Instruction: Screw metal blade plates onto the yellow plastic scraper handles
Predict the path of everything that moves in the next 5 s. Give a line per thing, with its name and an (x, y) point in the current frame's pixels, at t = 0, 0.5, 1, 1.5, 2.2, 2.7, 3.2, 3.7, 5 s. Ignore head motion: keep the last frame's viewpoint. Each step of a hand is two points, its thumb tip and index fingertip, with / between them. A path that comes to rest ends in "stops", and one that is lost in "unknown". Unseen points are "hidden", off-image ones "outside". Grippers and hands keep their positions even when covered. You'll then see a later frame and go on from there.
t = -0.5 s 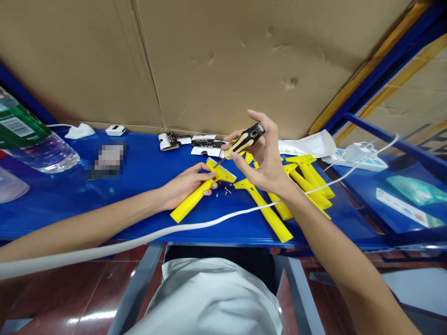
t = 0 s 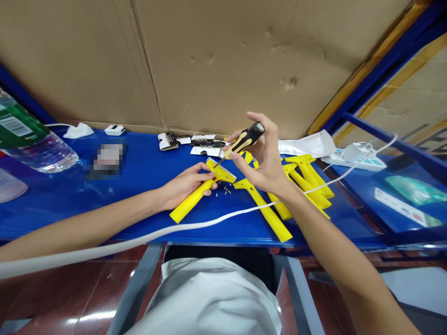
black and yellow screwdriver: (242, 141) (241, 141) (241, 140) (239, 141) (241, 142) (266, 110) (259, 124) (268, 125) (254, 146)
yellow scraper with blade: (198, 195) (197, 195) (196, 195) (195, 194) (197, 192) (196, 179) (197, 177) (196, 176) (165, 157)
black and white cardboard sleeve: (167, 141) (167, 141) (167, 141) (167, 141) (167, 141) (167, 141) (167, 141) (167, 141) (190, 136)
left hand: (218, 175)/(212, 171) (219, 175)/(212, 172) (218, 175)/(212, 172) (218, 175)/(211, 172) (219, 174)/(212, 172) (213, 161)/(210, 153) (210, 159)/(212, 150) (211, 159)/(211, 150) (203, 135)/(195, 143)
right hand: (228, 164)/(242, 116) (233, 157)/(245, 113) (234, 156)/(243, 113) (231, 158)/(239, 119) (229, 157)/(238, 126) (279, 109)/(295, 117) (264, 119)/(257, 119) (251, 125)/(269, 136) (253, 151)/(257, 147)

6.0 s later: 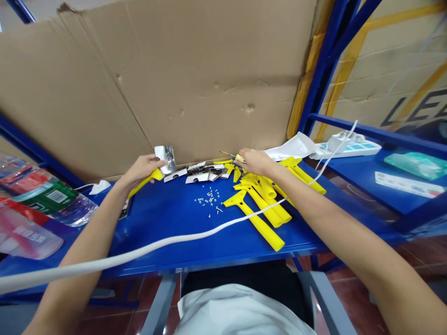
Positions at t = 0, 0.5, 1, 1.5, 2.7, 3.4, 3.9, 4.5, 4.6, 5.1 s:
black and yellow screwdriver: (240, 159) (230, 158) (243, 142) (240, 145) (227, 160) (226, 159) (226, 158) (224, 156) stops
yellow scraper with blade: (146, 181) (192, 172) (193, 162) (173, 163) (153, 139) (155, 142) (159, 153) (166, 153) (168, 153) (169, 157)
black and white cardboard sleeve: (166, 159) (203, 149) (213, 139) (211, 158) (200, 169) (201, 179) (192, 174) (187, 178) (187, 177) (191, 176)
left hand: (173, 164)/(165, 165) (212, 155)/(208, 153) (212, 135)/(208, 128) (207, 156)/(202, 160) (136, 98)/(163, 119) (126, 76)/(141, 114) (135, 73)/(141, 126) (150, 85)/(177, 123) (151, 86)/(178, 123) (140, 86)/(152, 123)
right hand: (234, 160)/(240, 160) (217, 160)/(222, 160) (229, 143)/(234, 143) (226, 145)/(230, 147) (213, 162)/(223, 175) (216, 170)/(212, 168) (214, 170)/(211, 169) (213, 156)/(213, 166) (214, 160)/(212, 165) (211, 158)/(216, 163)

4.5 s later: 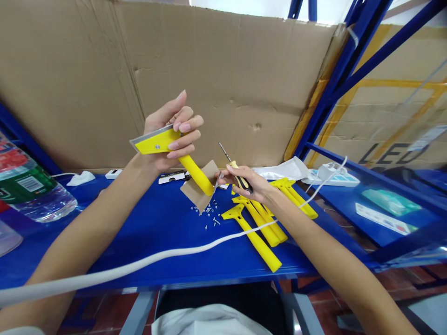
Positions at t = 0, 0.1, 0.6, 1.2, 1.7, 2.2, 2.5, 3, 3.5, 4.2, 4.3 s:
black and yellow screwdriver: (235, 168) (235, 168) (234, 167) (236, 191) (234, 184) (241, 168) (230, 177) (221, 189) (228, 191) (226, 177) (225, 178)
yellow scraper with blade: (182, 157) (183, 158) (184, 161) (184, 150) (189, 154) (217, 141) (197, 167) (197, 184) (211, 206) (232, 197) (226, 194)
black and white cardboard sleeve: (200, 186) (201, 186) (205, 185) (219, 179) (209, 175) (224, 152) (204, 166) (182, 157) (202, 172) (195, 175) (196, 170)
left hand: (185, 89)/(197, 129) (185, 90)/(199, 129) (172, 87)/(175, 125) (159, 90)/(161, 114) (173, 101)/(168, 125) (186, 137)/(209, 150) (203, 176)/(202, 167) (180, 158)/(178, 158) (198, 173)/(195, 169) (196, 175)/(195, 171) (194, 171)/(200, 172)
right hand: (225, 167)/(221, 176) (226, 171)/(220, 175) (223, 169)/(225, 174) (219, 162)/(221, 178) (221, 175)/(217, 180) (224, 167)/(227, 163) (211, 183)/(218, 174) (206, 202)/(215, 190) (207, 196)/(203, 181) (212, 183)/(211, 173) (211, 184)/(210, 173)

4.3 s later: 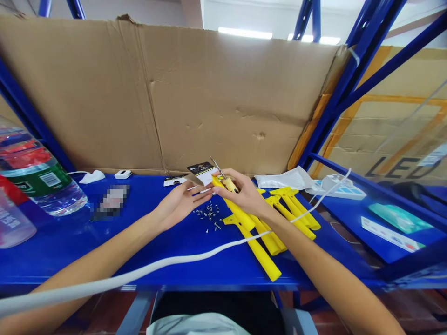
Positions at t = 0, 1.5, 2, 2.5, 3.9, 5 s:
black and yellow screwdriver: (228, 183) (248, 168) (256, 174) (254, 185) (259, 190) (219, 147)
yellow scraper with blade: (228, 198) (178, 190) (140, 202) hidden (137, 205) (137, 205)
black and white cardboard sleeve: (201, 174) (176, 158) (159, 183) hidden (155, 188) (155, 188)
yellow plastic scraper handle: hidden hidden hidden hidden (267, 211) (200, 182)
left hand: (198, 175)/(204, 177) (169, 156)/(174, 159) (155, 174)/(152, 173) unknown
right hand: (214, 189)/(213, 177) (239, 171)/(240, 169) (253, 177)/(252, 174) (249, 190)/(253, 187) (257, 194)/(259, 191) (206, 156)/(220, 159)

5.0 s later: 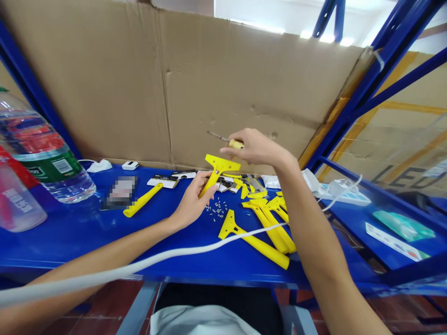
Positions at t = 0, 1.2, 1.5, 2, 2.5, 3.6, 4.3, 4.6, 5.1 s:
black and yellow screwdriver: (235, 144) (241, 164) (249, 170) (251, 172) (251, 153) (225, 169) (236, 159) (236, 154) (231, 166)
yellow plastic scraper handle: (213, 178) (205, 195) (205, 196) (206, 196) (207, 204) (202, 210) stops
metal blade plate: hidden hidden hidden (257, 185) (248, 169) (225, 189) (221, 186) stops
small yellow clamp plate: hidden hidden (246, 179) (248, 179) (247, 160) (217, 176) (222, 158) (223, 158) (225, 177)
left hand: (218, 186)/(215, 175) (215, 181)/(219, 182) (217, 183)/(220, 183) (218, 183)/(221, 184) (223, 191)/(217, 192) (221, 185)/(217, 198) stops
right hand: (222, 152)/(235, 156) (241, 174)/(240, 171) (247, 182)/(251, 178) (251, 186)/(252, 180) (244, 166)/(253, 160) (220, 183)/(229, 174) (224, 179)/(217, 159) (219, 167)/(233, 168) (218, 180)/(231, 180)

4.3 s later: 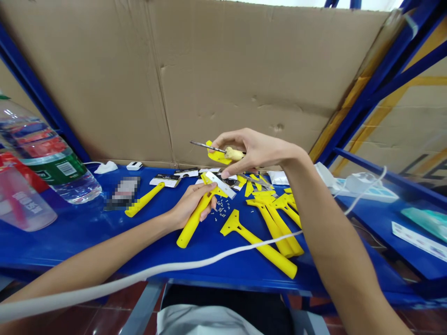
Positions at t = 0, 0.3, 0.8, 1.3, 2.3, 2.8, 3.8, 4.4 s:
black and yellow screwdriver: (233, 154) (233, 149) (228, 163) stops
small yellow clamp plate: (218, 154) (218, 155) (223, 174) (221, 181) (219, 186) stops
left hand: (219, 182)/(214, 199) (219, 181)/(213, 198) (217, 180)/(214, 197) (216, 182)/(213, 194) (223, 191)/(216, 200) stops
right hand: (220, 177)/(213, 156) (214, 164)/(230, 164) (214, 178)/(230, 177) (216, 182)/(227, 181) (219, 181)/(217, 174) (215, 181)/(218, 176) stops

